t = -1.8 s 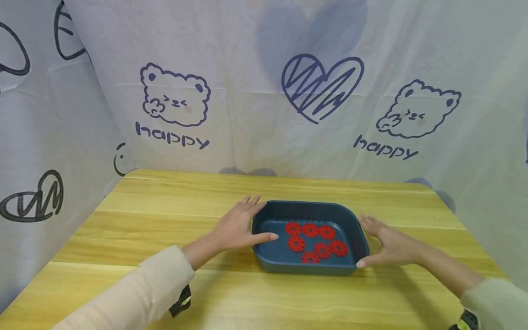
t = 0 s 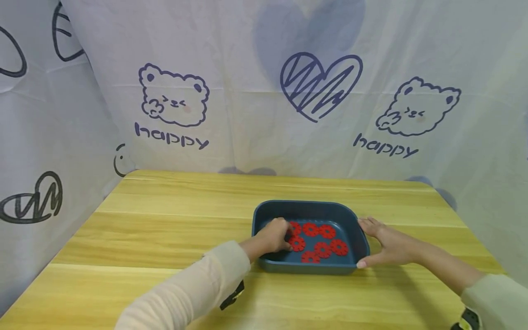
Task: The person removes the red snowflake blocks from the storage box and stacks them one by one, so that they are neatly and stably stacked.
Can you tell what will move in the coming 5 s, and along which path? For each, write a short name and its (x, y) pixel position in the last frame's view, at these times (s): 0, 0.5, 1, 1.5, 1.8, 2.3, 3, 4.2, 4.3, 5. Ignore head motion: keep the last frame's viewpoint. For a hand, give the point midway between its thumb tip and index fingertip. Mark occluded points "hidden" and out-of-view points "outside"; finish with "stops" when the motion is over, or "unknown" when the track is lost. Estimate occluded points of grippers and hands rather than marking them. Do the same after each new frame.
red snowflake block: (298, 244) (298, 245) (298, 243) (296, 243) (294, 241) (285, 237) (260, 233) (225, 235) (224, 237) (217, 244)
left hand: (289, 238) (289, 241) (290, 239) (289, 238) (289, 235) (279, 232) (255, 229) (222, 233) (221, 235) (215, 241)

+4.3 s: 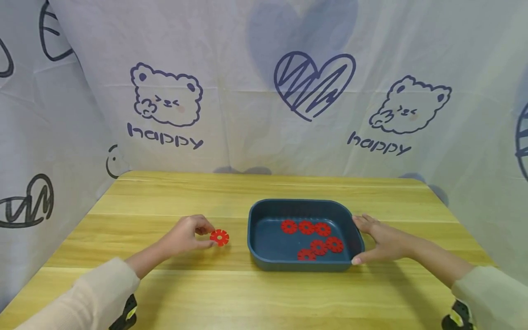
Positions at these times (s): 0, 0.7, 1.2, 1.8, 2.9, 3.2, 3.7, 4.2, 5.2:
left hand: (216, 235) (211, 242) (212, 243) (212, 234) (233, 213) (241, 210) (265, 211) (281, 210) (282, 226)

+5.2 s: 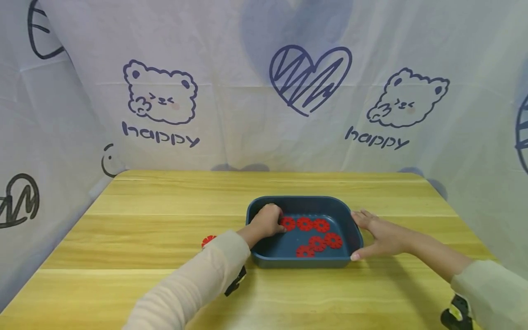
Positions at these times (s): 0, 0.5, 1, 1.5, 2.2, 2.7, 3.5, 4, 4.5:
red snowflake block: (288, 224) (288, 225) (285, 226) (284, 230) (278, 230) (267, 228) (246, 220) (225, 224) (212, 240)
left hand: (280, 223) (280, 225) (278, 224) (278, 225) (273, 224) (263, 224) (242, 218) (223, 224) (211, 237)

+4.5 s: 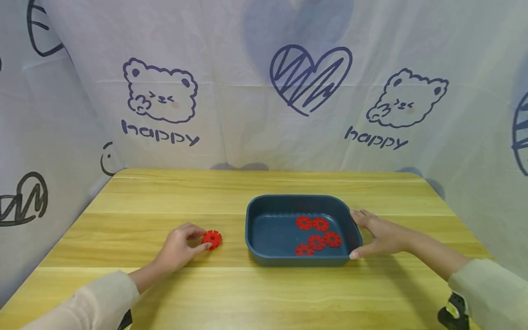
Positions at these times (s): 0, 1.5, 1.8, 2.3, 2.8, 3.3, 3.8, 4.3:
left hand: (210, 236) (207, 240) (207, 240) (208, 231) (225, 207) (248, 206) (271, 213) (291, 226)

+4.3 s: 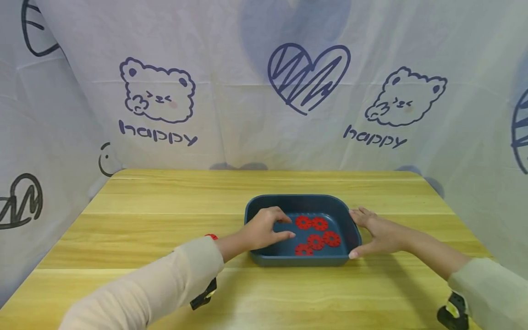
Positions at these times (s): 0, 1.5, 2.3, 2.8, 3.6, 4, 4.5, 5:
red snowflake block: (304, 250) (304, 251) (297, 247) (285, 241) (272, 237) (265, 235) (253, 228) (235, 225)
left hand: (290, 226) (297, 246) (290, 241) (280, 235) (267, 231) (260, 230) (248, 224) (231, 221)

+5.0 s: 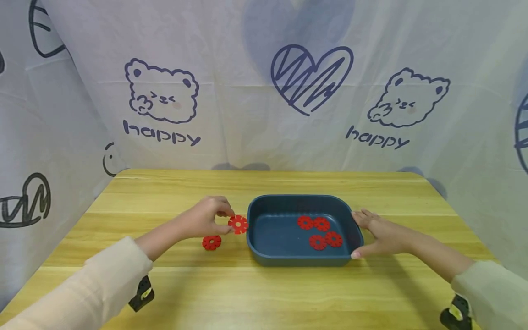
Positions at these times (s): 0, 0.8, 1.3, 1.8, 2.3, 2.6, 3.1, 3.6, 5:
red snowflake block: (238, 225) (217, 234) (212, 240) stops
left hand: (234, 221) (213, 232) (207, 238) (208, 239) (208, 240) (208, 239) (208, 239) (212, 224) (259, 213)

